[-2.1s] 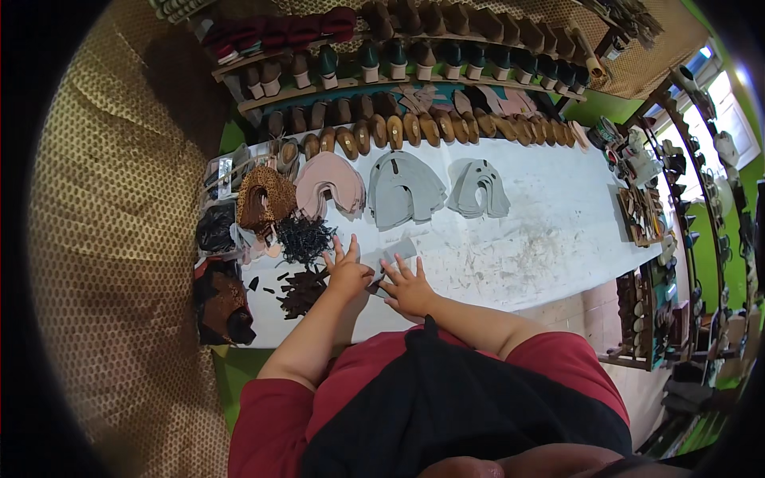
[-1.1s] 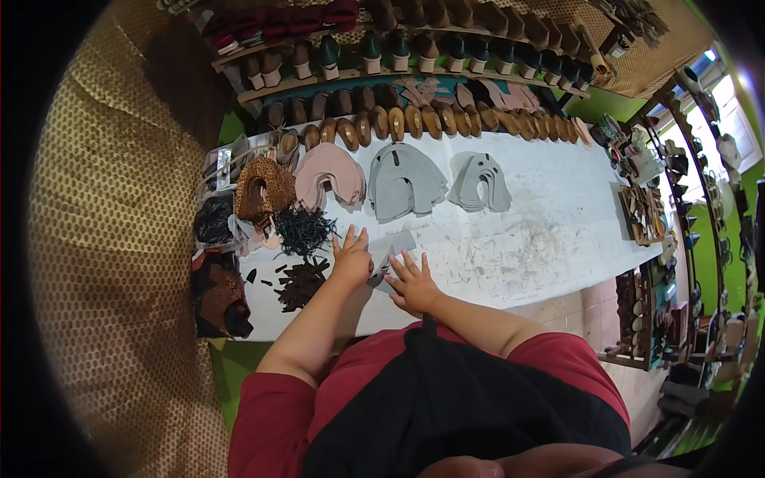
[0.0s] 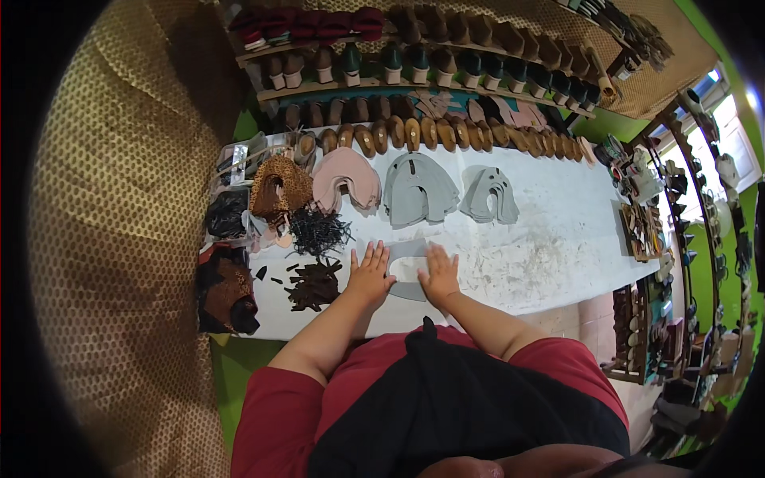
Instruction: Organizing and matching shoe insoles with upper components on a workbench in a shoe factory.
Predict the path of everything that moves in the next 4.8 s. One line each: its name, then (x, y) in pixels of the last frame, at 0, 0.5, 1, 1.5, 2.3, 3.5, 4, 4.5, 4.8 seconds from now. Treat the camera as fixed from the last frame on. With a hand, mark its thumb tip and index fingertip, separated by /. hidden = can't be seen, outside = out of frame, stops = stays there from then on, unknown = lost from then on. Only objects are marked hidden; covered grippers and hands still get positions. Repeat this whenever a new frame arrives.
left hand: (391, 279)/(384, 248) (312, 311)/(290, 284) (308, 307)/(280, 285) unknown
right hand: (417, 272)/(428, 249) (426, 249)/(430, 242) (432, 243)/(437, 238) (381, 289)/(390, 253) (367, 280)/(376, 245) unknown

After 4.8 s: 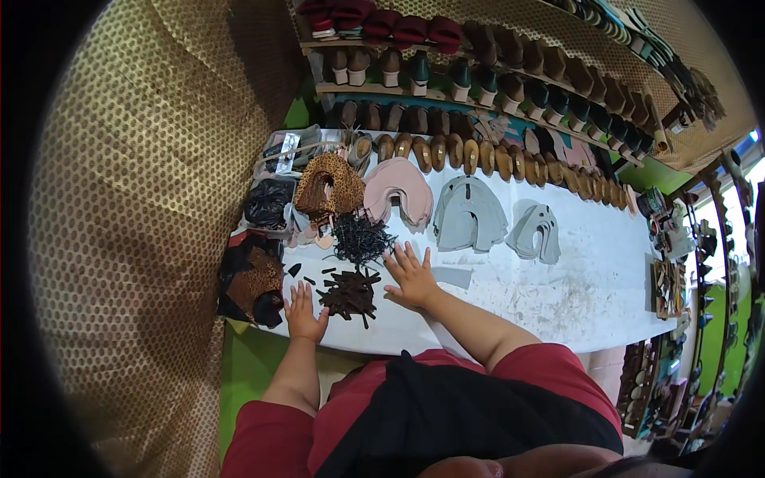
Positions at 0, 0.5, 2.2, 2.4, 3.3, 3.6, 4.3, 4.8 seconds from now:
grey U-shaped shoe upper piece: (441, 278) (441, 278) (523, 269) (531, 263) (520, 227) (529, 225) (520, 228) (526, 228)
left hand: (325, 311)/(306, 285) (325, 310)/(307, 284) (369, 290)/(356, 257) (425, 291)/(414, 256) unknown

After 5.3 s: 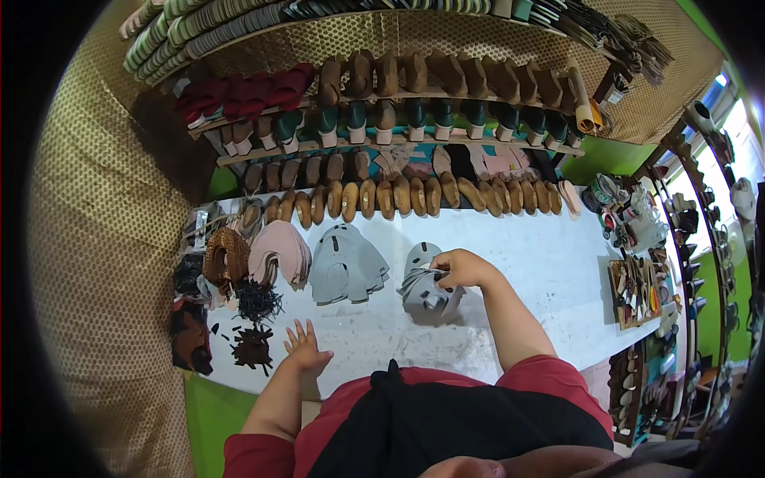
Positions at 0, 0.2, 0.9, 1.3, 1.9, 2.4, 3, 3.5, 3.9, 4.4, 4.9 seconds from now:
grey U-shaped shoe upper piece: (430, 293) (433, 294) (432, 277) (431, 262) stops
small stack of grey shoe uppers: (428, 295) (433, 300) (433, 282) (433, 270) stops
grey U-shaped shoe upper piece: hidden hidden (343, 260) (343, 260) (337, 269) (354, 366) (311, 348) (304, 348) (293, 352) stops
small dark brown strip: hidden hidden hidden hidden hidden hidden hidden hidden (283, 319) (315, 321) (327, 328)
right hand: (441, 285)/(433, 270) (441, 280)/(432, 267) (407, 264)/(414, 239) (346, 261)/(339, 240) (349, 285)/(345, 281) (366, 350)/(363, 337) (321, 361)/(317, 333) (299, 340)/(300, 326) (281, 326)/(286, 322) (316, 324)/(316, 320) (332, 333)/(330, 328)

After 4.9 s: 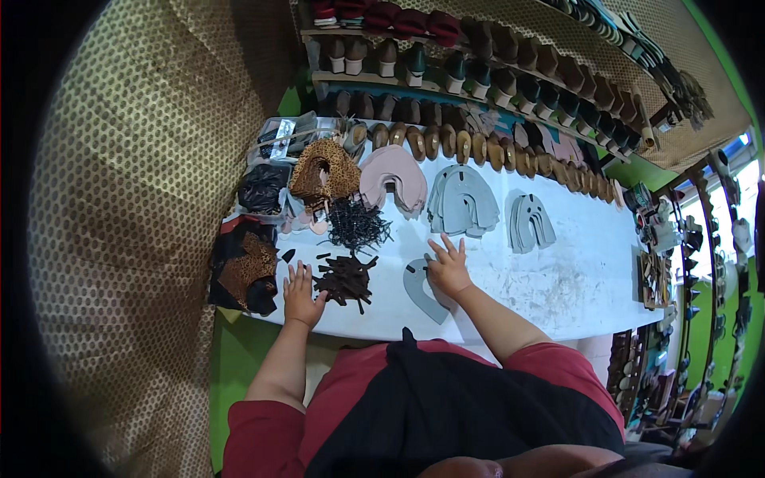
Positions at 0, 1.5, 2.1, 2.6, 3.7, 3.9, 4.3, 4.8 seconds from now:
small dark brown strip: hidden hidden hidden hidden hidden (370, 261) (387, 257) (408, 286)

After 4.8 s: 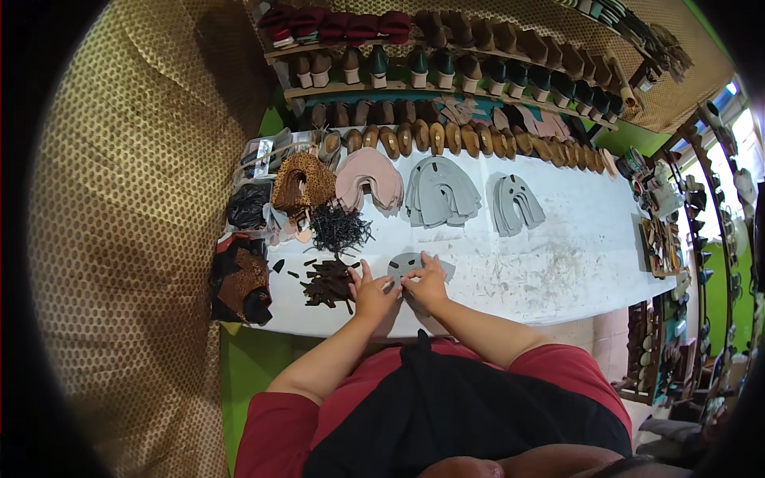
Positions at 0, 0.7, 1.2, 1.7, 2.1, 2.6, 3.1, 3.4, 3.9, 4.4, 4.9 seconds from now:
small dark brown strip: (398, 282) (409, 277) (400, 278) (402, 274) (400, 284) (403, 287) (404, 298) hidden hidden hidden hidden
left hand: (399, 290)/(393, 280) (389, 293)/(384, 275) (396, 278)/(391, 264) (400, 278)/(397, 276) stops
right hand: (402, 280)/(404, 276) (402, 279)/(408, 279) (412, 297)/(405, 282) stops

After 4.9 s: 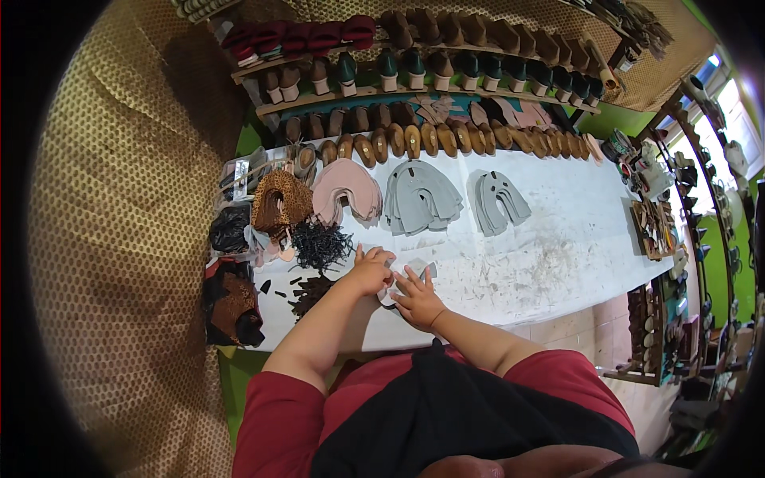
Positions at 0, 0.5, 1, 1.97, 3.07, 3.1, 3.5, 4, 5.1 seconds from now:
left hand: (384, 287)/(387, 286) (385, 288)/(389, 286) (386, 285)/(385, 285) (381, 279)/(381, 277) (385, 276)/(383, 252) (392, 285)/(390, 258) (397, 301)/(388, 267) (319, 337)/(286, 311) (321, 341)/(286, 308)
right hand: (400, 307)/(393, 296) (400, 307)/(393, 297) (400, 308)/(392, 294) (400, 301)/(398, 285) (403, 298)/(404, 277) (403, 298)/(404, 276) (400, 297)/(405, 272) (391, 304)/(388, 272) (380, 293)/(386, 268)

